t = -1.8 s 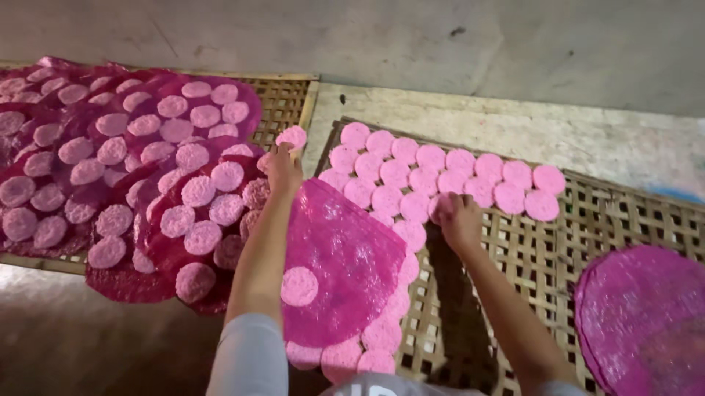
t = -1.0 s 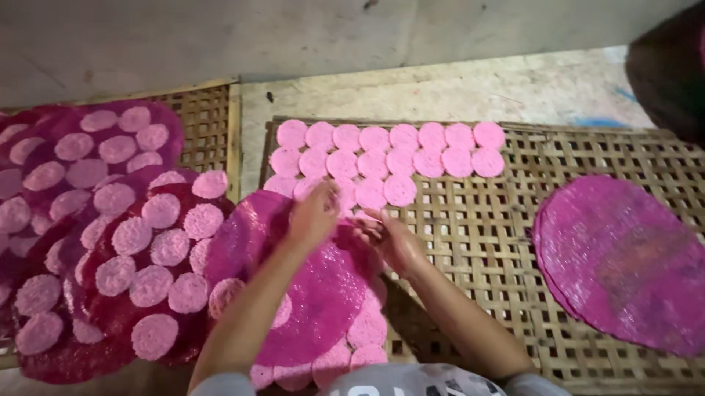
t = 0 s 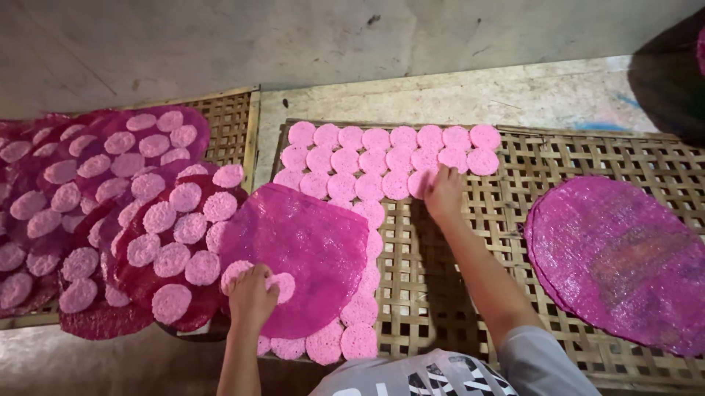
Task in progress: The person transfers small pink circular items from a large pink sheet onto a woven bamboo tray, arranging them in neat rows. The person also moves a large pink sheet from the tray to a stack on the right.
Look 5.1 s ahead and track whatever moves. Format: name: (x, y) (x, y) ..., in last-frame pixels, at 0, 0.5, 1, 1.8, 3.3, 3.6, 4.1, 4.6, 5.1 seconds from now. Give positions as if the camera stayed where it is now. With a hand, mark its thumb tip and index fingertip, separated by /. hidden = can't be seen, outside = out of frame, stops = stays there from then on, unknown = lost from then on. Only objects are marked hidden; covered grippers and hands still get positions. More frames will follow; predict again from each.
magenta round mesh sheet: (295, 259) (295, 259) (295, 259) (295, 258) hidden (602, 255) stops
small pink disc: (279, 288) (407, 220) (447, 182) stops
small pink disc: (237, 277) (237, 277) (258, 279) (473, 183) stops
small pink disc: (219, 207) (219, 207) (219, 207) (219, 207) (219, 207) (232, 185) (380, 219) (391, 207) (393, 201)
small pink disc: (217, 236) (217, 236) (217, 236) (217, 236) (217, 236) (217, 236) (217, 236) (225, 233) (371, 227)
left hand: (277, 285)/(270, 275) (305, 265)/(290, 249) (255, 283)/(244, 278) (368, 285)/(352, 253) (209, 206)/(193, 210) (241, 194)/(227, 185) (255, 234)/(238, 219) (221, 234)/(211, 230) (302, 218)/(297, 207)
right hand: (427, 184)/(435, 170) (409, 222)/(408, 213) (449, 178)/(456, 165) (475, 188)/(482, 173) unknown

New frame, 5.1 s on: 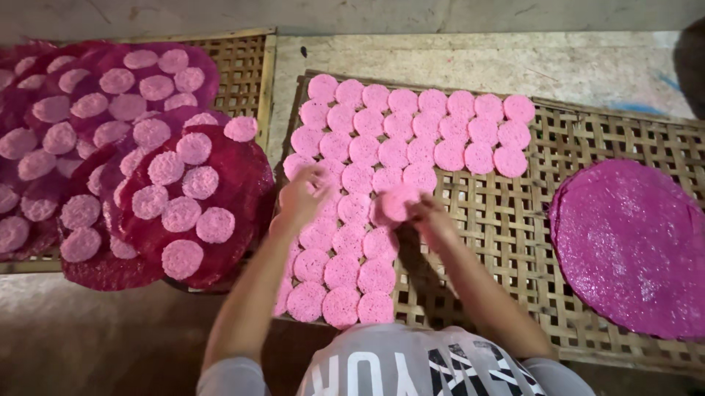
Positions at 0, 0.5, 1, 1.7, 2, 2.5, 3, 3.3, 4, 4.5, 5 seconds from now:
small pink disc: (399, 202) (418, 197) (414, 207) stops
small pink disc: (241, 129) (242, 126) (340, 150) (410, 213) (430, 205) (417, 238) (405, 241) stops
small pink disc: (181, 213) (181, 213) (181, 213) (181, 213) (181, 213) (195, 212) (321, 230) (423, 259) (412, 274) (399, 279) (399, 279)
small pink disc: (215, 224) (215, 224) (215, 224) (215, 224) (215, 224) (215, 224) (215, 224) (215, 224) (234, 224) (435, 304) (422, 320)
left hand: (329, 189)/(324, 177) (242, 132)/(218, 122) (337, 163)/(331, 144) (222, 228)/(206, 210) (221, 227)/(209, 211) (193, 219)/(176, 211) (312, 249)/(306, 223) (263, 240)/(244, 215) (233, 228)/(224, 219) (415, 318)/(407, 301) (333, 307)/(323, 296)
right hand: (409, 202)/(407, 194) (422, 201)/(429, 184) (405, 198)/(394, 191) (416, 216)/(424, 202) (439, 212)/(442, 202) (422, 236)/(424, 226) (385, 243)/(362, 246) (418, 255)/(416, 241) (409, 270)/(416, 248) (433, 301)/(431, 274) (425, 315)/(424, 292)

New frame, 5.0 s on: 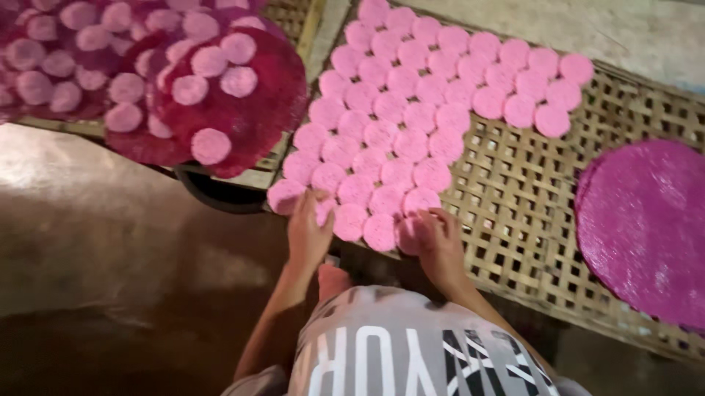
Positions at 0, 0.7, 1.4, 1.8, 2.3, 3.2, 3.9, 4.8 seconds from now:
dark red round mesh sheet: (228, 99) (211, 96) (271, 145) (279, 144) stops
small pink disc: (413, 234) (383, 226) stops
small pink disc: (238, 47) (238, 47) (319, 98) (332, 97) (445, 118) (451, 115) stops
small pink disc: (208, 62) (208, 62) (287, 102) (299, 107) (296, 100) (420, 140) (477, 124) (484, 122)
small pink disc: (239, 81) (239, 81) (296, 128) (295, 128) (295, 128) (295, 128) (296, 135) (511, 130)
small pink disc: (189, 89) (189, 89) (255, 125) hidden hidden (243, 117) (243, 117) (254, 125)
small pink disc: (210, 146) (210, 146) (230, 184) stops
left hand: (332, 207)/(324, 193) (273, 103)/(275, 86) (308, 159)/(309, 136) (275, 112)/(266, 105) (284, 94)/(272, 75) (377, 142)/(376, 115) (306, 130)/(297, 123) (258, 117)/(244, 101)
right hand: (418, 236)/(421, 212) (382, 211)/(389, 191) (345, 147)/(343, 134) (321, 104)/(322, 103) (452, 114)/(456, 109) (428, 138)/(425, 134) (469, 125)/(492, 112) (515, 132)/(529, 119)

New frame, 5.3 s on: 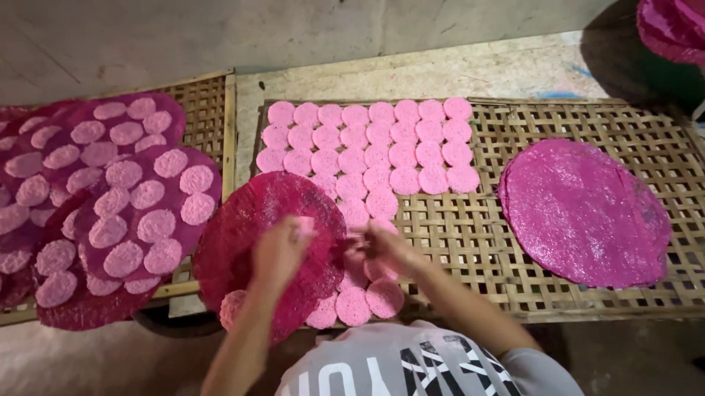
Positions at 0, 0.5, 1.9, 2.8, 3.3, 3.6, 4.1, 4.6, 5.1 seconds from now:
dark red round mesh sheet: (270, 255) (270, 255) (281, 252) (389, 205) (597, 205) (580, 218) (598, 197) stops
magenta round mesh sheet: (148, 213) (148, 213) (148, 213) (148, 213) (148, 213) (148, 213) (157, 209) (159, 212) (200, 218)
small pink disc: (301, 228) (411, 203) (420, 201) stops
small pink disc: (233, 310) (248, 305) (443, 201) stops
small pink disc: (196, 179) (196, 179) (196, 179) (196, 179) (196, 179) (196, 179) (196, 179) (203, 185) (235, 193)
small pink disc: (197, 209) (197, 209) (197, 209) (197, 209) (197, 209) (197, 209) (197, 209) (199, 205) (234, 213)
small pink disc: (171, 163) (171, 163) (171, 163) (171, 163) (171, 163) (171, 163) (171, 163) (184, 167) (223, 172)
small pink disc: (156, 225) (156, 225) (156, 225) (156, 225) (156, 225) (156, 225) (156, 225) (166, 222) (208, 228)
small pink disc: (163, 256) (163, 256) (163, 256) (163, 256) (163, 256) (163, 256) (165, 254) (157, 257) (186, 268)
small pink disc: (146, 194) (146, 194) (146, 194) (146, 194) (146, 194) (146, 194) (146, 194) (160, 193) (200, 197)
small pink disc: (122, 174) (122, 174) (122, 174) (122, 174) (122, 174) (122, 174) (122, 174) (138, 176) (177, 178)
small pink disc: (111, 201) (111, 201) (111, 201) (111, 201) (111, 201) (111, 201) (111, 201) (126, 202) (166, 204)
left hand: (311, 241)/(300, 236) (252, 308)/(236, 283) (352, 279)/(338, 252) (332, 270)/(325, 257) (342, 255)/(337, 238) (251, 243)/(244, 232) (208, 235)/(201, 224) (184, 221)/(187, 216) (205, 235)/(208, 224)
right hand: (374, 222)/(360, 234) (414, 208)/(418, 191) (441, 198)/(449, 181) (468, 178)/(471, 175) (689, 222)/(701, 220) (605, 230)/(616, 220) (504, 245)/(514, 241) (378, 227)/(377, 217) (253, 192)/(250, 188)

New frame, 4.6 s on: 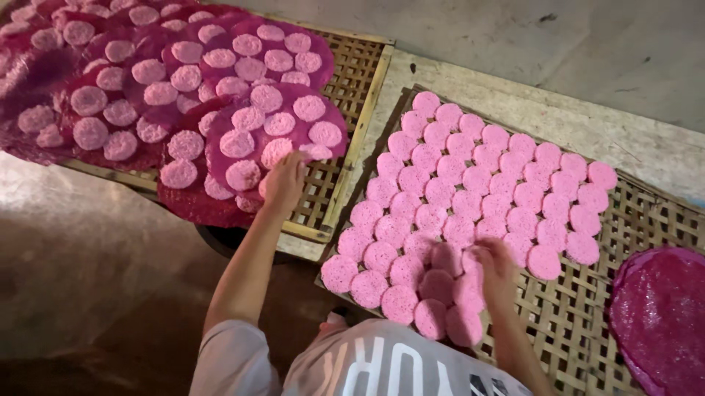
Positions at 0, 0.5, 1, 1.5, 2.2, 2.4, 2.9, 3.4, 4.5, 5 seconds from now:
magenta round mesh sheet: (273, 141) (303, 162) (369, 207) (372, 199) stops
small pink disc: (325, 134) (350, 154) (415, 193) (428, 201) (622, 272) (609, 263) (668, 273) stops
small pink disc: (316, 152) (344, 173) (409, 224) (409, 232) (430, 235) (422, 237) (487, 252) (539, 266) (589, 272) (589, 272)
small pink disc: (310, 108) (340, 127) (413, 169) (415, 167) (415, 167) (415, 167) (415, 167) (428, 167) (537, 299) (568, 300)
small pink disc: (277, 153) (306, 174) (368, 227) (356, 215) (356, 215) (356, 215) (356, 215) hidden (384, 225) (500, 301)
small pink disc: (270, 187) (294, 210) (352, 257) hidden hidden hidden (412, 263) stops
small pink disc: (280, 123) (309, 141) (377, 191) (379, 181) stops
small pink disc: (267, 98) (297, 114) (368, 157) (377, 145) stops
small pink disc: (248, 119) (277, 134) (346, 175) (352, 163) stops
left hand: (301, 163)/(304, 158) (324, 187)/(328, 177) (399, 254)/(404, 237) (417, 207)/(406, 187) (428, 232)/(428, 207) (417, 234)/(413, 213) (469, 253)/(465, 245) (435, 171)/(431, 150) (394, 230)/(386, 209) (499, 316)/(491, 286)
right hand: (482, 252)/(484, 241) (365, 160)/(362, 154) (447, 215)/(443, 203) (480, 271)/(476, 261) (593, 270)/(594, 264) (589, 261)/(596, 253) (554, 265)/(542, 264) (531, 268)/(537, 255) (532, 303)/(542, 289) (519, 314)/(507, 303)

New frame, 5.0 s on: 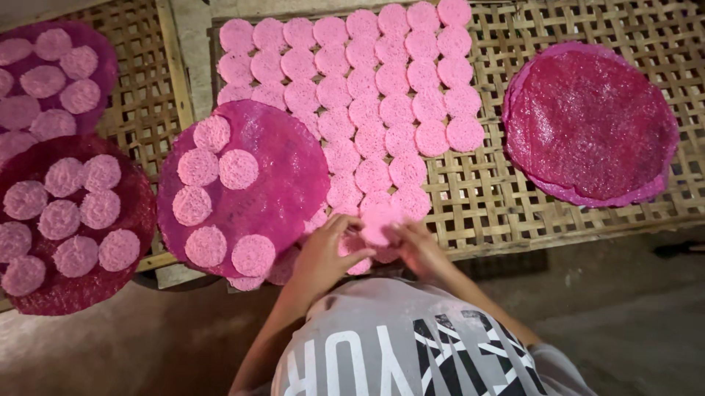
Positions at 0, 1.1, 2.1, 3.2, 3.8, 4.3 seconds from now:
small pink disc: (380, 223) hidden (416, 238) stops
small pink disc: (253, 254) (385, 214) (434, 166) stops
small pink disc: (238, 168) (238, 168) (373, 198) (460, 162) (468, 161) (468, 161)
small pink disc: (211, 133) (211, 133) (211, 133) (211, 132) (234, 110) (438, 185)
left hand: (364, 250)/(349, 225) (357, 226)/(348, 202) (355, 204)/(354, 191) (210, 130)/(199, 132) (226, 120)/(221, 106) (261, 164)/(259, 147)
right hand: (402, 224)/(392, 218) (407, 208)/(398, 203) (394, 183)/(379, 179) (445, 172)/(453, 157) (423, 186)/(427, 168) (442, 189)/(444, 181)

